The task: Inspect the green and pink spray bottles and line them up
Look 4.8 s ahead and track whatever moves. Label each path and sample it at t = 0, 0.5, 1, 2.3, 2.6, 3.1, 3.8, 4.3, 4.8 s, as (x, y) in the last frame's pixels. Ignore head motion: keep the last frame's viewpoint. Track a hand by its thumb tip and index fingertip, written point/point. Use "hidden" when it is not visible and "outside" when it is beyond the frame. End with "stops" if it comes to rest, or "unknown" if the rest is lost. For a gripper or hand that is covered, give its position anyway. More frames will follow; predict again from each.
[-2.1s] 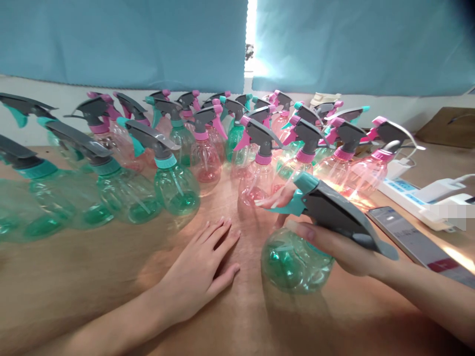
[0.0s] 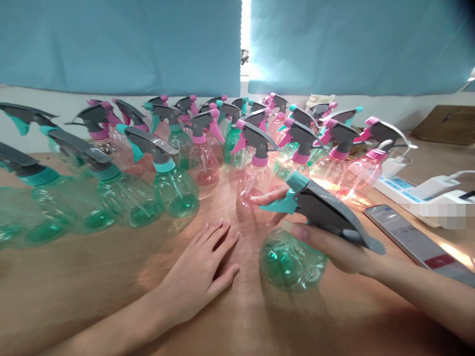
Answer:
green spray bottle: (299, 246) (299, 247) (302, 247) (299, 247) (298, 247) (299, 247) (301, 250) (297, 250) (244, 220)
right hand: (285, 228)/(262, 193) (282, 226)/(264, 206) (284, 227)/(284, 223) (283, 226)/(261, 198) (284, 227)/(261, 198) (280, 224)/(265, 218) (280, 225)/(259, 199) (293, 266)/(288, 225) (245, 228)/(256, 212)

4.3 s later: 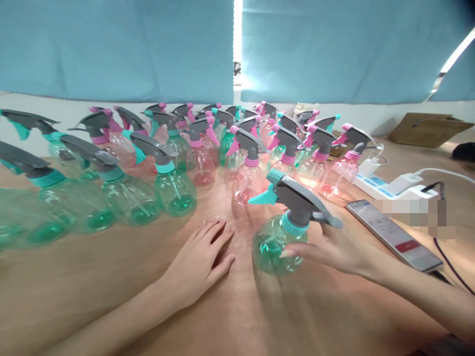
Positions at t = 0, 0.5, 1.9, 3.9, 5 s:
green spray bottle: (284, 235) (239, 214) (211, 178) stops
pink spray bottle: (249, 177) (249, 177) (247, 176) (273, 233) hidden
left hand: (232, 254)/(234, 230) (218, 273)/(222, 250) (218, 265)/(228, 247) (229, 256)/(229, 228) (230, 257)/(230, 229)
right hand: (279, 248)/(276, 216) (239, 220)/(249, 207) (247, 181)/(259, 160) (271, 216)/(270, 220) unknown

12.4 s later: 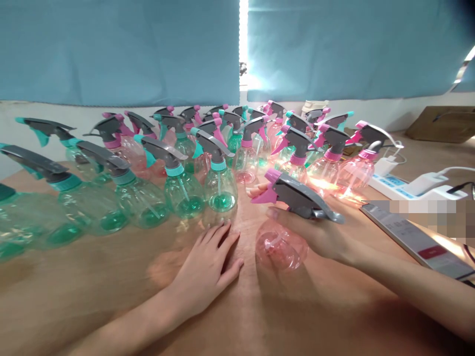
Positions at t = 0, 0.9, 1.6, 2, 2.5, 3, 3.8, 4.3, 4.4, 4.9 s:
pink spray bottle: hidden (285, 232) (285, 232) (287, 233) (285, 232) (285, 232) (260, 187) (255, 177) stops
left hand: (240, 258)/(239, 234) (240, 259)/(240, 234) (240, 259)/(239, 234) (240, 259)/(239, 234) (240, 257)/(239, 233) (239, 256)/(239, 233) (240, 264)/(243, 238) (239, 264)/(243, 239) (240, 264)/(243, 238) (258, 257)/(260, 234)

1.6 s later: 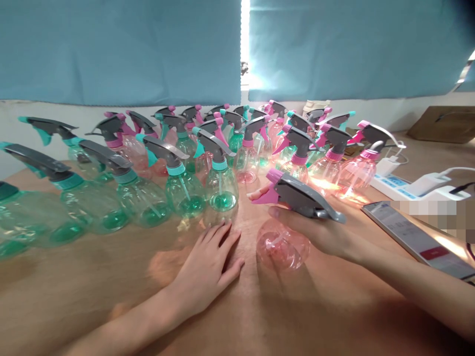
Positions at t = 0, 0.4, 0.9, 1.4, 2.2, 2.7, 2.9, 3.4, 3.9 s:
pink spray bottle: (286, 231) (288, 232) (286, 231) (287, 232) (261, 186) (256, 177) stops
left hand: (241, 258)/(240, 234) (241, 258)/(240, 233) (240, 256)/(240, 232) (240, 255)/(240, 232) (241, 263)/(244, 237) (240, 263)/(244, 238) (240, 264)/(244, 238) (259, 256)/(261, 234) (274, 245)/(281, 230)
right hand: (269, 211)/(266, 210) (266, 212)/(274, 212) (263, 207)/(276, 207) (276, 237)/(274, 207) (256, 196)/(263, 172) (251, 183)/(257, 158) (253, 186)/(261, 160) (307, 173)/(312, 168) (285, 170)/(292, 159)

